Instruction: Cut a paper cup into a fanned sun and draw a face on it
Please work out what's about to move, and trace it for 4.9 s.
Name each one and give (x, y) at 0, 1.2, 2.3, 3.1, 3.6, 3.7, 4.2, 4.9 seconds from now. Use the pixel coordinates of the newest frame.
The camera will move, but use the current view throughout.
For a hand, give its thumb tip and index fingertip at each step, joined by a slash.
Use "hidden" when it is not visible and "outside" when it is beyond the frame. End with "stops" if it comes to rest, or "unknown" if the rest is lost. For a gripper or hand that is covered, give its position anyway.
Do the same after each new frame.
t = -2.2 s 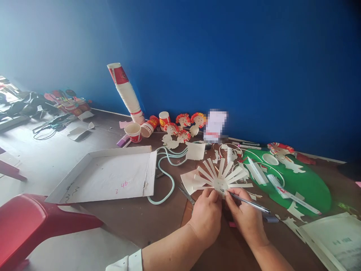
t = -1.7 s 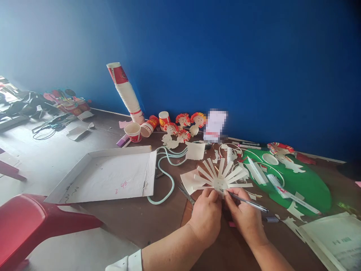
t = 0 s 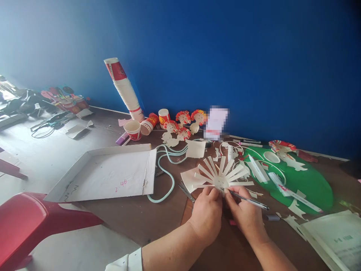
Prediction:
thin black ballpoint pen: (247, 199) (248, 200) (248, 198) (248, 199) (251, 201) (254, 203) (251, 202) (249, 201)

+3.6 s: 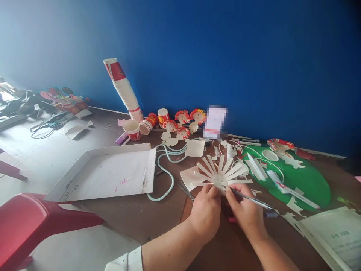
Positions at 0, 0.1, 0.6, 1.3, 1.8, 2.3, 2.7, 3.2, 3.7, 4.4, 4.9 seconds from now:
thin black ballpoint pen: (249, 199) (252, 200) (249, 199) (248, 199) (247, 198) (246, 198) (246, 198) (246, 198) (245, 198) (245, 198) (256, 203)

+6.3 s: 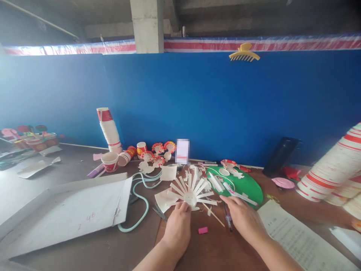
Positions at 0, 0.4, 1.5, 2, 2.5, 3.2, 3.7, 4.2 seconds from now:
white marker with pink end: (244, 198) (241, 197) (209, 188) (209, 197) (208, 201) (207, 200) (205, 199) (204, 199)
left hand: (185, 218)/(193, 218) (185, 219)/(192, 218) (187, 220)/(192, 220) (189, 218)/(193, 217) (189, 216)/(193, 214) (190, 214)/(194, 211) stops
right hand: (235, 206)/(222, 197) (244, 198)/(241, 191) (207, 189)/(206, 181) (201, 200)/(199, 197) (198, 202)/(196, 198) (197, 199)/(196, 198) stops

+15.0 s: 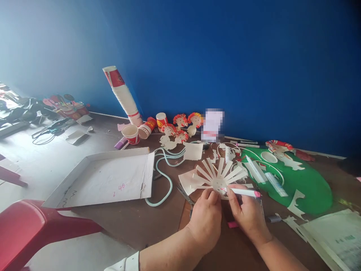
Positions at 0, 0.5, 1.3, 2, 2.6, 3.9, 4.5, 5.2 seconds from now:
white paper cup cut into a fan: (219, 184) (219, 184) (219, 185) (219, 185) (219, 185) (218, 185) (219, 185) (230, 174)
white marker with pink end: (243, 192) (240, 191) (238, 190) (239, 190) (238, 190) (238, 190) (266, 190) (276, 182)
left hand: (218, 208)/(222, 203) (218, 207)/(221, 201) (218, 208)/(221, 203) (218, 210)/(221, 204) (219, 210)/(222, 205) (218, 209)/(221, 204) (216, 212)/(220, 206) (218, 200)/(224, 199)
right hand: (229, 191)/(228, 187) (228, 191)/(227, 189) (227, 191)/(226, 187) (227, 191)/(226, 187) (226, 190)/(225, 188) (226, 191)/(225, 187) (249, 181)/(259, 173) (257, 172)/(267, 166)

